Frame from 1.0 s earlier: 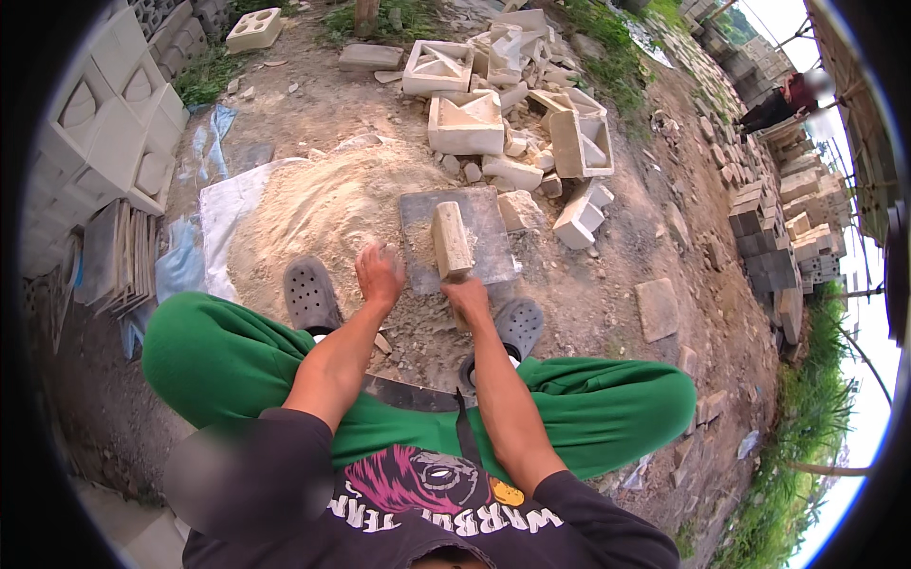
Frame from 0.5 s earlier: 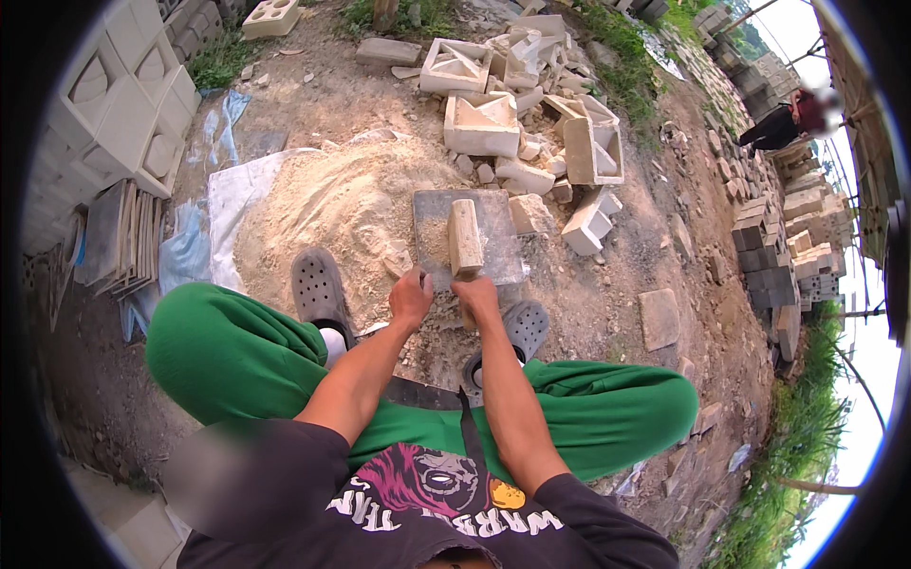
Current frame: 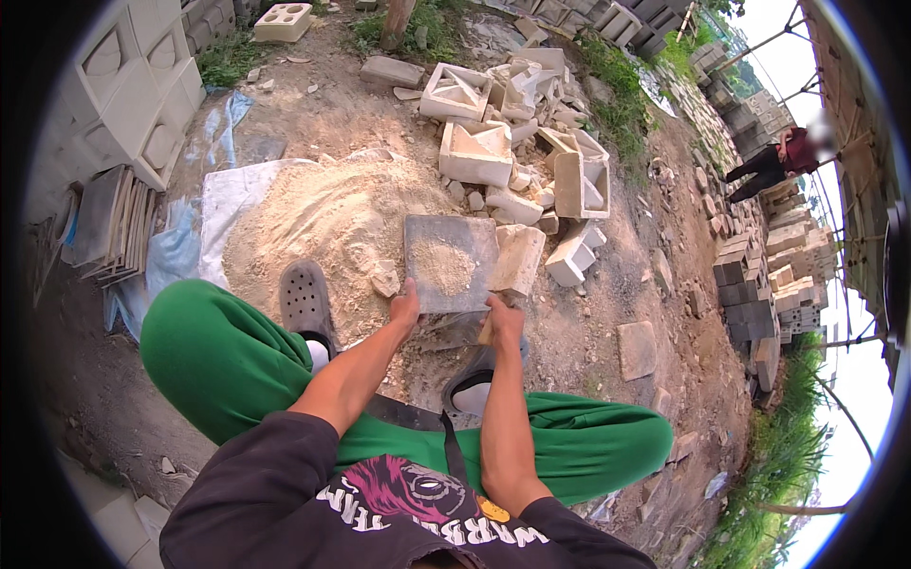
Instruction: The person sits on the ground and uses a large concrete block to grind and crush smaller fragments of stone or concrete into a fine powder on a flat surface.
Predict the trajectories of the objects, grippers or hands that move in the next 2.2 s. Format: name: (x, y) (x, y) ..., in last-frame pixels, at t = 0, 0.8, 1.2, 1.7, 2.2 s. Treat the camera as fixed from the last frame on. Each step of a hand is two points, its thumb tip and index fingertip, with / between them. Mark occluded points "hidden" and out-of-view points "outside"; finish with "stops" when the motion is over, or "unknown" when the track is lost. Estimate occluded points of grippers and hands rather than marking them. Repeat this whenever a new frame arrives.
block-headed beige mallet: (515, 263) (475, 228) (426, 259) (425, 255) (398, 242)
flat gray square board: (450, 263) (389, 211) (375, 209) (370, 203) (369, 191)
left hand: (413, 278)/(420, 304) (357, 223)/(351, 224) (332, 221)/(334, 222) (329, 222)/(333, 218) (329, 211)/(333, 210)
right hand: (489, 299)/(492, 304) (446, 269)/(451, 274) (396, 295)/(403, 289) (397, 290)/(405, 277) (384, 284)/(397, 269)

